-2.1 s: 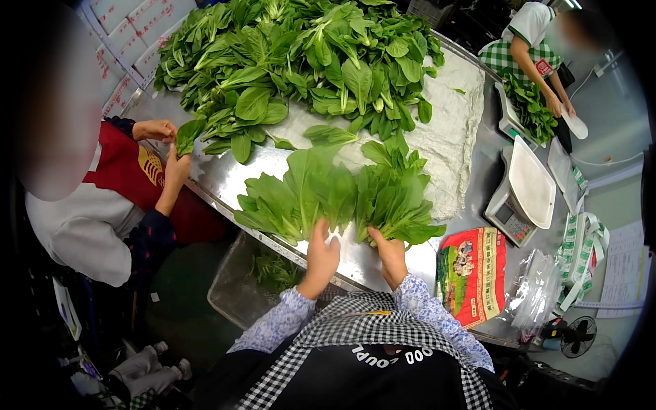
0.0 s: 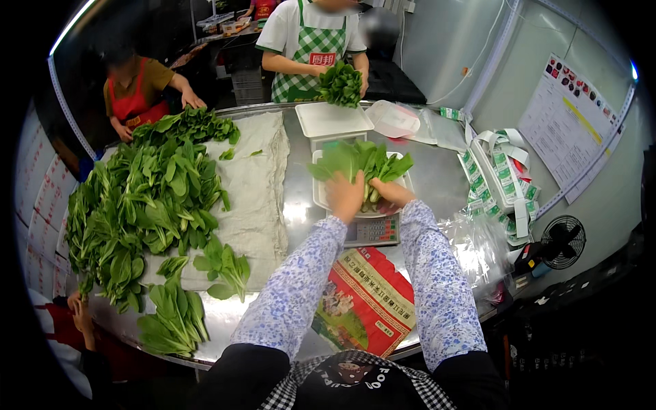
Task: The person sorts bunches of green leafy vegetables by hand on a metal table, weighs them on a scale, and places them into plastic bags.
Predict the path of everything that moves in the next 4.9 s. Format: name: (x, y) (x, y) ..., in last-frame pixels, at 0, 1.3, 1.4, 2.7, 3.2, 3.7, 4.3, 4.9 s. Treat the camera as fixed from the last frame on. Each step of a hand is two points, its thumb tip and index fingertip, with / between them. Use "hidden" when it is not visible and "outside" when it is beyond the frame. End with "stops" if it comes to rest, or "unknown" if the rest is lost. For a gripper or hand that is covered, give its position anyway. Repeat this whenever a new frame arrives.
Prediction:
single green leaf: hidden (377, 202) (373, 210) (392, 244) (385, 164) hidden hidden hidden
left hand: (360, 174)/(336, 173) (349, 172)/(311, 166) (348, 172)/(310, 167) (338, 181)/(328, 181) (323, 192)/(322, 192) (312, 213)/(311, 212) (212, 359)/(212, 356) (191, 341)/(182, 340)
right hand: (371, 179)/(376, 195) (400, 204)/(398, 200) (401, 205)/(400, 202) (386, 274)/(389, 267) (371, 174)/(388, 180) (393, 191)/(399, 205) (250, 335)/(252, 331) (207, 334)/(216, 319)

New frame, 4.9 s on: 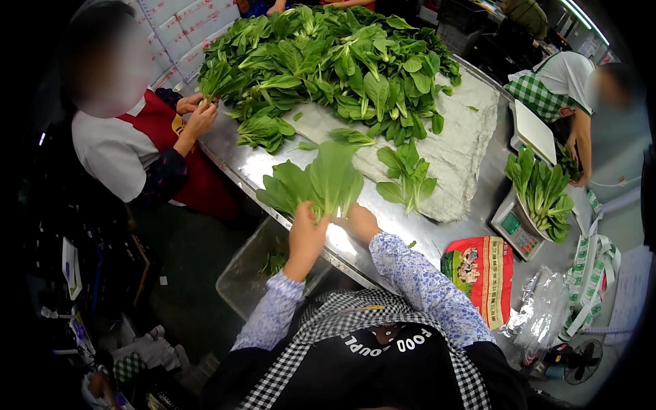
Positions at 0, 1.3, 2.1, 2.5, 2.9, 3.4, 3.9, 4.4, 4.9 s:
small head of leafy greens: (334, 179) (579, 205) (592, 207) (592, 207) (592, 207) (592, 207) hidden hidden hidden
small sprig of leafy greens: hidden hidden hidden (555, 228) (558, 228) (568, 220) (574, 239) (464, 217) (395, 204)
left hand: (323, 216)/(311, 210) (450, 268)/(453, 266) (505, 211)/(506, 208) (550, 213)/(557, 199) (552, 207)/(551, 190) (554, 200)/(552, 181) (554, 214)/(556, 202) (455, 227)/(448, 226) (383, 228)/(368, 215)
right hand: (334, 219)/(351, 213) (547, 205)/(548, 217) (548, 251)/(544, 252) (538, 218)/(537, 228) (545, 227)/(543, 236) (562, 217)/(552, 219) (549, 250)/(548, 252) (465, 253)/(466, 252) (554, 235)/(547, 241)

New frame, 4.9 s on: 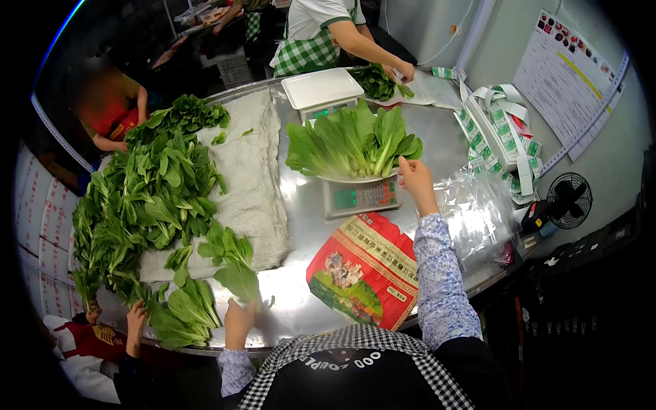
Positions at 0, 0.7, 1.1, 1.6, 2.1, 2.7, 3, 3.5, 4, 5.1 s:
large bunch of leafy greens: (352, 141) (352, 139) (355, 138) (383, 234) (364, 274) (363, 257) (352, 273) (352, 271) (346, 265) (348, 254)
red printed woven sheet with white back: (364, 271) (364, 271) (364, 271) (364, 271) (364, 271) (364, 271) (364, 271) (364, 271) (355, 280) (348, 272)
left hand: (250, 303)/(235, 302) (342, 130)/(340, 136) (346, 138)/(340, 130) (375, 241)/(373, 229) (360, 285)/(348, 273) (358, 276)/(349, 259) (358, 281)/(346, 275) (363, 282)/(354, 272) (353, 325)/(361, 309) (352, 268)/(350, 264)
right hand: (401, 160)/(404, 169) (366, 137)/(375, 135) (374, 139)/(365, 132) (407, 234)/(394, 214) (379, 279)/(373, 259) (387, 249)/(367, 224) (372, 269)/(358, 253) (374, 310)/(369, 256) (370, 290)/(365, 243) (333, 235)/(333, 226)

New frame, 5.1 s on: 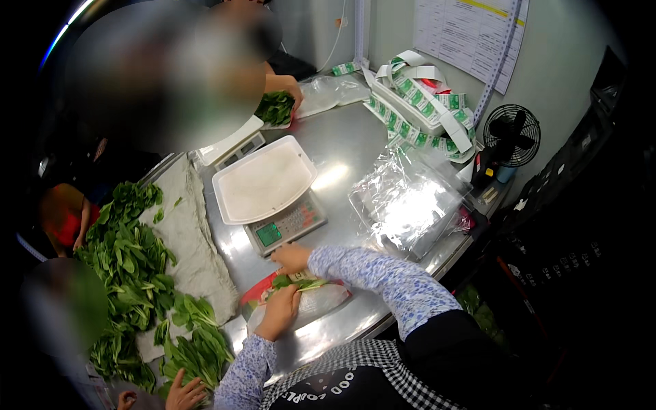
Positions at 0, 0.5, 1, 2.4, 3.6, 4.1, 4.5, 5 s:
red printed woven sheet with white back: (299, 300) (298, 308) (296, 311) (298, 314) (256, 301) (286, 313) (303, 309) (279, 312)
clear plastic bag: hidden hidden hidden hidden (387, 210) (352, 249) (359, 248) (348, 252)
left hand: (301, 296)/(298, 292) (300, 294)/(293, 293) (292, 290)/(282, 290) (323, 338)/(312, 308) (247, 309)/(243, 286) (274, 307)/(294, 302) (288, 300)/(309, 297) (264, 305)/(285, 296)
right hand: (279, 270)/(276, 261) (292, 290)/(294, 286) (293, 296)/(290, 292) (329, 319)/(318, 306) (371, 238)/(371, 238) (327, 292)/(335, 282) (336, 276)/(342, 270) (338, 284)/(341, 281)

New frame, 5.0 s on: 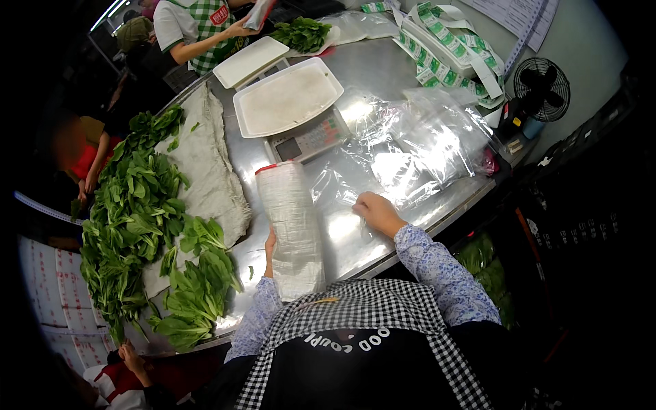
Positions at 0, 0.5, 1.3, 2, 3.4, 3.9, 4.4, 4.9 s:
red printed woven sheet with white back: (291, 231) (271, 228) (232, 250) (260, 259) (284, 268) (285, 268) (264, 251) (287, 232)
clear plastic bag: (369, 174) (414, 135) (339, 143) (355, 209) (356, 190) (345, 192) (325, 187) (297, 191)
left hand: (276, 224)/(299, 216) (255, 225)/(280, 206) (214, 247)/(234, 234) (244, 256)/(264, 245) (283, 285)/(278, 257) (297, 271)/(295, 247) (275, 257)/(272, 230) (291, 241)/(276, 226)
right hand: (355, 208)/(359, 206) (423, 131)/(418, 127) (360, 104)/(351, 105) (342, 235)/(345, 223) (338, 225)/(327, 216) (292, 223)/(288, 217) (281, 218)/(277, 215) (255, 237)/(249, 230)

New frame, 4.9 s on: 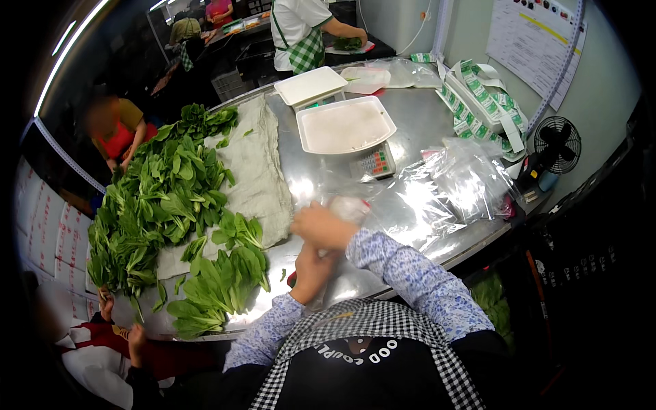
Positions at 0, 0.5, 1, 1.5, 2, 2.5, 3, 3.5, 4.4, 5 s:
large bunch of leafy greens: hidden hidden hidden hidden hidden hidden hidden (341, 263) (382, 180) (352, 231)
red printed woven sheet with white back: (330, 241) (306, 223) (309, 232) (329, 203) (333, 244) (350, 253) (351, 247) (302, 169) (349, 246) (350, 248)
clear plastic bag: (348, 205) (315, 206) (305, 210) (327, 222) (344, 236) (358, 246) (359, 254) (343, 255) (384, 178) (351, 246)
left hand: (332, 249)/(321, 234) (294, 216)/(315, 217) (295, 227)/(308, 219) (331, 204)/(329, 196) (340, 214)/(334, 210) (361, 244)/(359, 238) (357, 205)/(353, 205) (238, 74)/(266, 55) (311, 272)/(325, 269) (314, 255)/(316, 262)
right hand: (302, 240)/(297, 232) (336, 224)/(329, 210) (321, 264)/(321, 260) (298, 313)/(288, 299) (359, 253)/(363, 225) (373, 252)/(382, 225) (379, 255)/(379, 225) (361, 250)/(360, 222) (425, 135)/(412, 141) (389, 278)/(391, 269)

